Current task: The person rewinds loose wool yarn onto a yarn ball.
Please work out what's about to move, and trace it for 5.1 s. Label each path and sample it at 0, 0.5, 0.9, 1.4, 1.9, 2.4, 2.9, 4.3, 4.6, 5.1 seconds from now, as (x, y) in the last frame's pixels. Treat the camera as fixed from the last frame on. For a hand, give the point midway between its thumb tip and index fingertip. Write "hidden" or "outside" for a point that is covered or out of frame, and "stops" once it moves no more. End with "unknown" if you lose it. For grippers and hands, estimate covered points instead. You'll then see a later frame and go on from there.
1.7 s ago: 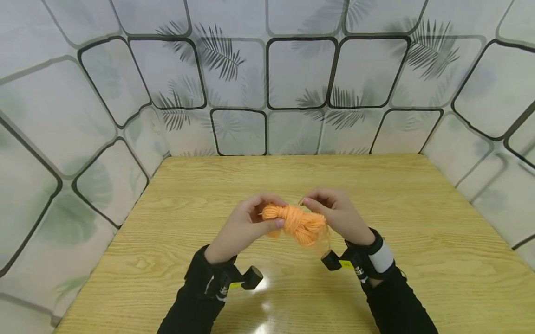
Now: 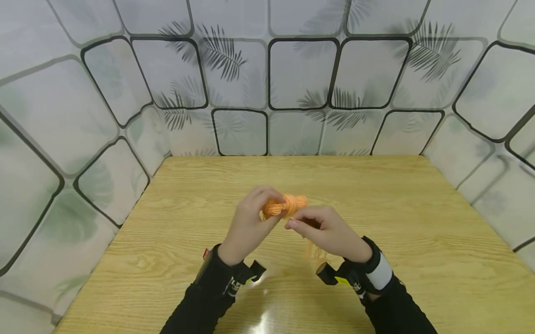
orange yarn bundle: (284, 206) (296, 224) (301, 233) (295, 219) (282, 197) (276, 194) (280, 202) (292, 214) (282, 197) (276, 192)
left hand: (285, 208) (296, 221) (297, 226) (287, 210) (272, 193) (272, 194) (279, 201) (281, 207) (272, 194) (271, 191)
right hand: (289, 226) (307, 214) (311, 208) (300, 207) (279, 219) (281, 225) (302, 214) (292, 216) (280, 221) (281, 231)

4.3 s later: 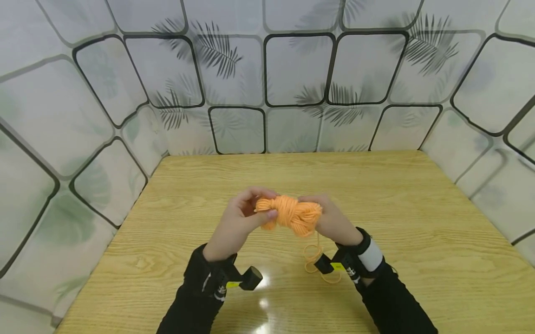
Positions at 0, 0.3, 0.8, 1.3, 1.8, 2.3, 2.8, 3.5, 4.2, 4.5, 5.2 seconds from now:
orange yarn bundle: (289, 212) (279, 195) (273, 190) (277, 197) (287, 215) (296, 229) (294, 218) (277, 192) (271, 190) (279, 199) (288, 220)
left hand: (277, 205) (269, 192) (267, 189) (275, 196) (287, 213) (295, 225) (284, 209) (267, 188) (267, 188) (277, 196) (290, 217)
right hand: (290, 213) (277, 219) (279, 229) (293, 223) (311, 209) (319, 196) (303, 198) (274, 224) (275, 233) (285, 228) (315, 205)

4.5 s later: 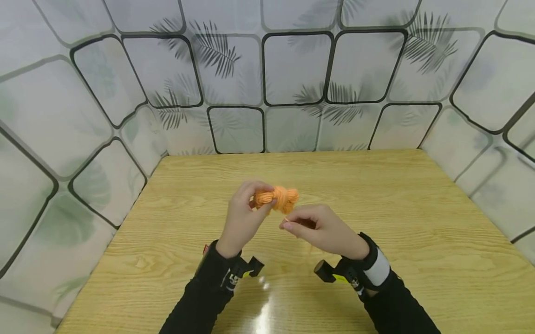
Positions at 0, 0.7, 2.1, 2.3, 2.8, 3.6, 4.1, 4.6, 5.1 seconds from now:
orange yarn bundle: (278, 199) (286, 220) (276, 198) (270, 191) (259, 183) (274, 200) (282, 214) (292, 229) (282, 208)
left hand: (275, 196) (288, 216) (263, 190) (257, 185) (252, 180) (273, 198) (282, 211) (286, 218) (271, 198)
right hand: (284, 228) (313, 205) (283, 215) (273, 227) (272, 244) (306, 219) (324, 195) (320, 189) (285, 211)

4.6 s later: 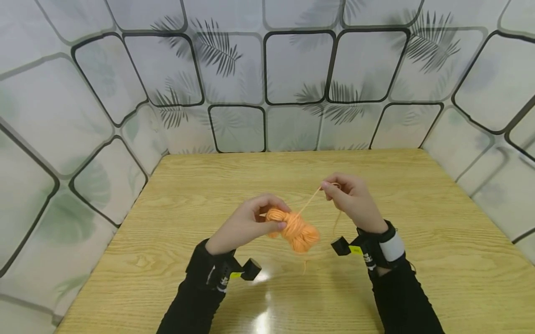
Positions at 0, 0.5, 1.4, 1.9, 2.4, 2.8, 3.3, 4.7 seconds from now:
orange yarn bundle: (293, 228) (284, 208) (270, 188) (276, 196) (284, 209) (290, 218) (296, 231) (274, 190)
left hand: (288, 218) (273, 197) (263, 186) (273, 194) (284, 206) (289, 215) (290, 223) (262, 186)
right hand: (322, 188) (287, 211) (276, 238) (294, 223) (315, 204) (322, 197) (322, 194) (271, 229)

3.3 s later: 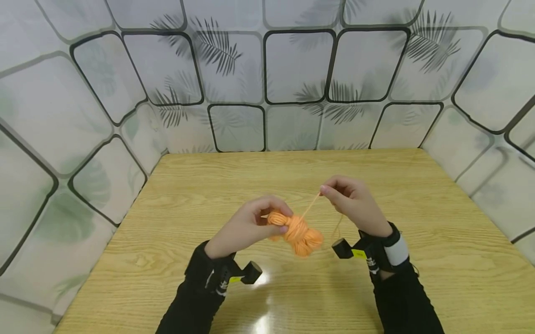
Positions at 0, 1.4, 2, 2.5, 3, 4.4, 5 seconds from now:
orange yarn bundle: (296, 231) (273, 190) (275, 194) (279, 200) (285, 212) (285, 204) (279, 195)
left hand: (290, 222) (262, 186) (270, 191) (277, 199) (284, 208) (272, 196) (270, 191)
right hand: (322, 193) (271, 228) (282, 230) (299, 217) (313, 205) (278, 215) (273, 234)

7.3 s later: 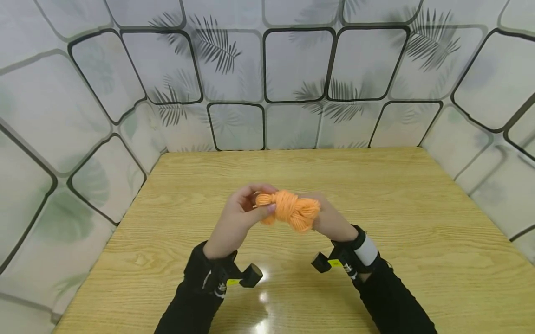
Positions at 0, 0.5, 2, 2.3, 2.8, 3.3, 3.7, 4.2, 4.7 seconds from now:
orange yarn bundle: (288, 209) (279, 194) (281, 204) (285, 215) (291, 222) (289, 220) (283, 214) stops
left hand: (277, 199) (269, 188) (282, 202) (286, 210) (289, 216) (287, 212) (282, 205) (281, 203) (285, 201)
right hand: (287, 210) (271, 213) (286, 223) (294, 216) (298, 215) (294, 209) (289, 207) (281, 211) (282, 205)

